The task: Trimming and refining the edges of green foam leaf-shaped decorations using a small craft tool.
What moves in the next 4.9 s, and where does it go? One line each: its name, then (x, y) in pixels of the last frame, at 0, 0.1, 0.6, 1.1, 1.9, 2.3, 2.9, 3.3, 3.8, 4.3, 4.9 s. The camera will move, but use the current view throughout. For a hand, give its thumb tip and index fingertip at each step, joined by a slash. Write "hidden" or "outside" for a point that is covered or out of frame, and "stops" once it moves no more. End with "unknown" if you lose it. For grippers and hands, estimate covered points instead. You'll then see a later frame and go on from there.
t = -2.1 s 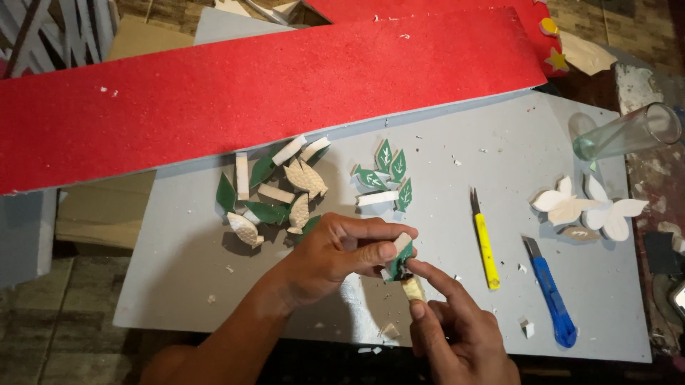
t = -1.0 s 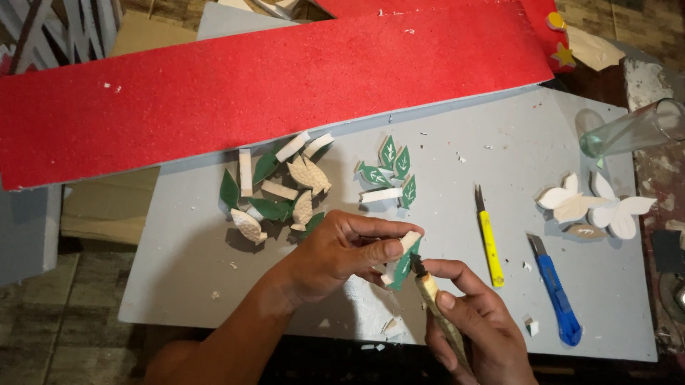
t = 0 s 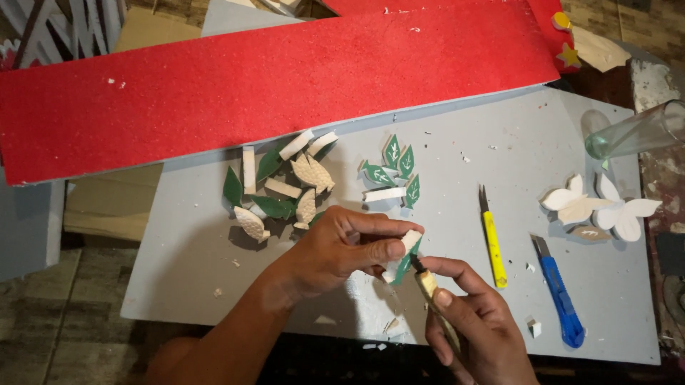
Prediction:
green foam leaf with carved veins: (404, 260) (403, 259) (401, 255) (406, 251) (408, 239) (407, 240) (409, 240) (410, 240) (412, 244) stops
left hand: (399, 252)/(418, 233) (397, 252)/(418, 231) (392, 247)/(411, 227) (396, 246)/(415, 225) (393, 239)/(407, 212) (395, 242)/(411, 219) (395, 245)/(411, 221) (395, 242)/(409, 217) (396, 247)/(412, 224) stops
right hand: (438, 291)/(419, 264) (436, 291)/(418, 263) (441, 299)/(416, 267) (432, 299)/(416, 247) (444, 276)/(412, 260) (444, 276)/(411, 259) (441, 276)/(408, 261) (442, 279)/(409, 265) (445, 278)/(416, 266) (442, 278)/(410, 267) (446, 281)/(414, 272)

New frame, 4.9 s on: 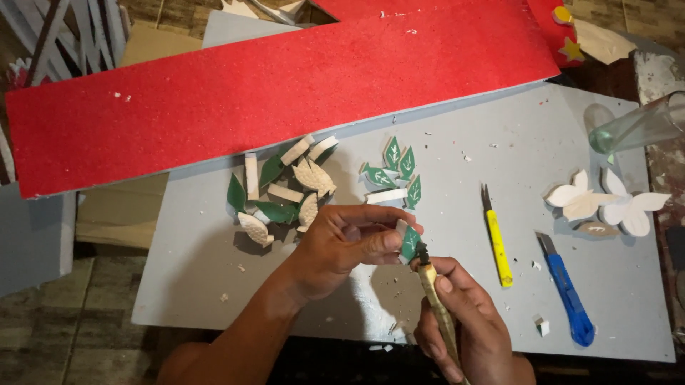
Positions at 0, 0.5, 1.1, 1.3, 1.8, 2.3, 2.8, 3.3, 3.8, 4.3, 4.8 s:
wooden-handled carving tool: (437, 304) (433, 305) (437, 303) (435, 303) (436, 305) (452, 305) (423, 291) (416, 275) (414, 277) (413, 280) (414, 284)
green foam leaf with carved veins: (409, 243) (408, 243) (405, 241) (405, 242) (405, 243) (399, 235) (398, 234) (405, 234) (405, 236) (402, 242) (404, 247)
left hand: (395, 243)/(410, 220) (394, 245)/(408, 221) (393, 242)/(410, 218) (393, 244)/(409, 219) (392, 242)/(409, 219) (387, 224)/(405, 205) (387, 225)/(407, 206) (393, 230)/(413, 211) (392, 234)/(410, 215) (390, 237)/(410, 220) (391, 242)/(411, 225)
right hand: (449, 276)/(417, 268) (442, 278)/(409, 271) (448, 275)/(414, 269) (444, 275)/(411, 270) (442, 280)/(409, 273) (464, 284)/(427, 262) (430, 306)/(415, 265) (414, 291)/(415, 252) (411, 292)/(415, 252) (414, 297)/(410, 259) (416, 303)/(410, 263)

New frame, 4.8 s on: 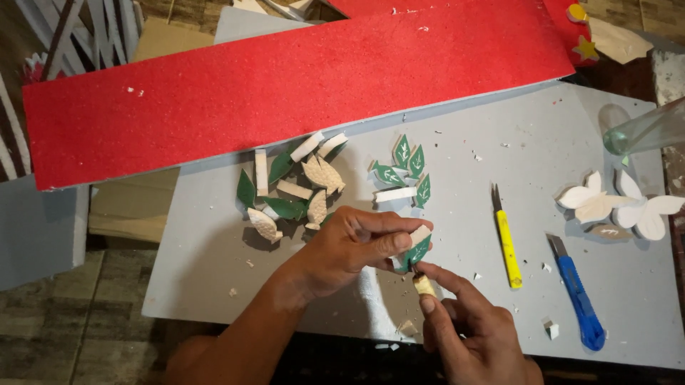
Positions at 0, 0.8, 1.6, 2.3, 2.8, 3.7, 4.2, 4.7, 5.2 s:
wooden-handled carving tool: (425, 287) (426, 290) (442, 306) (442, 307) (441, 308) (441, 311) (439, 309) (435, 308) (444, 306)
left hand: (404, 244)/(424, 228) (405, 251)/(424, 232) (404, 239)/(424, 226) (408, 242)/(426, 228) (407, 243)/(425, 226) (404, 243)/(421, 228) (406, 244)/(422, 226) (407, 245)/(423, 227) (401, 234)/(418, 214)
right hand: (427, 306)/(420, 266) (427, 309)/(421, 268) (449, 293)/(424, 272) (451, 279)/(417, 277) (448, 281)/(415, 278) (445, 284)/(414, 280) (445, 282)/(414, 277) (442, 281)/(412, 275) (454, 279)/(418, 268)

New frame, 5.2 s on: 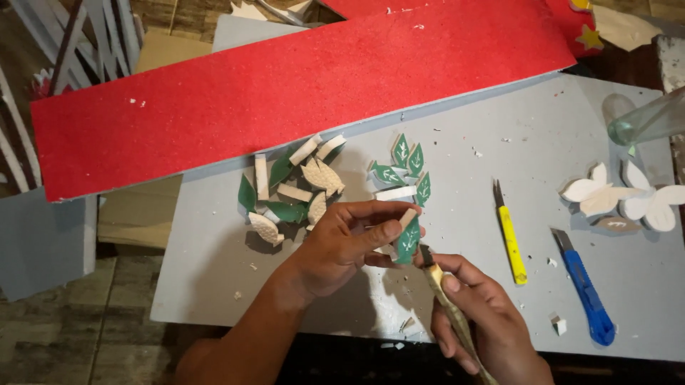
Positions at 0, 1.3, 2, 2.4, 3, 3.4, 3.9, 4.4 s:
wooden-handled carving tool: (446, 303) (439, 300) (427, 285) (419, 289) (442, 300) stops
left hand: (396, 232)/(414, 211) (399, 236)/(416, 214) (398, 244)/(413, 226) (399, 230)/(415, 209) (400, 237)/(416, 216) (402, 241)/(417, 220) (402, 235)/(416, 217) (404, 241)/(418, 222)
right hand: (455, 275)/(420, 265) (442, 281)/(416, 267) (433, 286)/(411, 262) (430, 290)/(417, 240) (451, 267)/(408, 269) (445, 267)/(403, 267) (447, 272)/(406, 275) (445, 271)/(406, 274)

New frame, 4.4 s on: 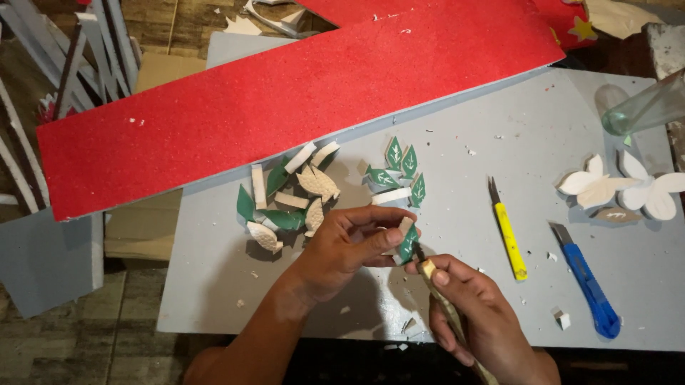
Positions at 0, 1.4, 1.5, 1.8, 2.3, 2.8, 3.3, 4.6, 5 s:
wooden-handled carving tool: (442, 298) (438, 299) (435, 299) (436, 299) (433, 296) (432, 296) (437, 299) (422, 294) (456, 257)
left hand: (398, 239)/(413, 220) (393, 232)/(406, 211) (394, 235)/(407, 213) (390, 231)/(404, 209) (392, 234)/(405, 212) (391, 230)/(403, 211) (392, 228)/(407, 208) (391, 229)/(406, 209) (404, 238)/(417, 207)
right hand: (444, 267)/(405, 272) (437, 266)/(397, 272) (432, 273)/(399, 273) (435, 274)/(402, 273) (431, 271)/(400, 270) (427, 276)/(402, 272) (437, 273)/(402, 273) (396, 312)/(407, 240) (416, 266)/(429, 244)

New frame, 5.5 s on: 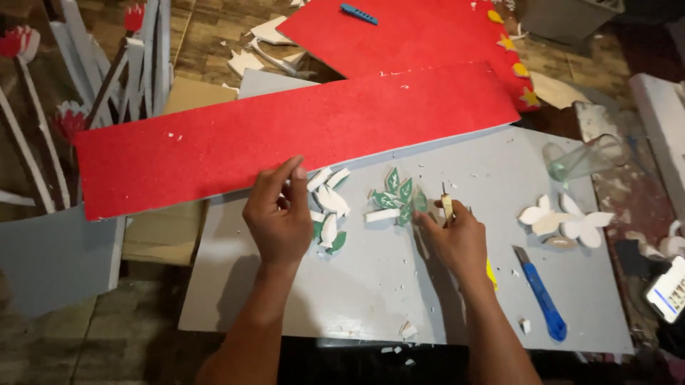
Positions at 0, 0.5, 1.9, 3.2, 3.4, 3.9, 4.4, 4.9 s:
wooden-handled carving tool: (447, 207) (410, 245) (331, 180) (374, 213) (409, 229) (469, 291) (448, 279) (442, 270)
plain green foam leaf: (296, 184) (296, 184) (314, 189) (343, 204) (352, 214) (417, 246) (416, 234) (423, 240)
left hand: (301, 169)/(302, 159) (251, 160)/(251, 147) (253, 167)/(256, 156) (325, 204)/(340, 185) (334, 207)/(350, 191) (403, 240)/(417, 224) (402, 229)/(419, 214) (411, 239)/(426, 223)
right hand: (416, 217)/(435, 210) (387, 259)/(391, 243) (324, 203)/(331, 178) (361, 222)/(371, 200) (391, 238)/(398, 215) (467, 286)/(448, 256) (450, 276)/(438, 247) (446, 268)/(436, 247)

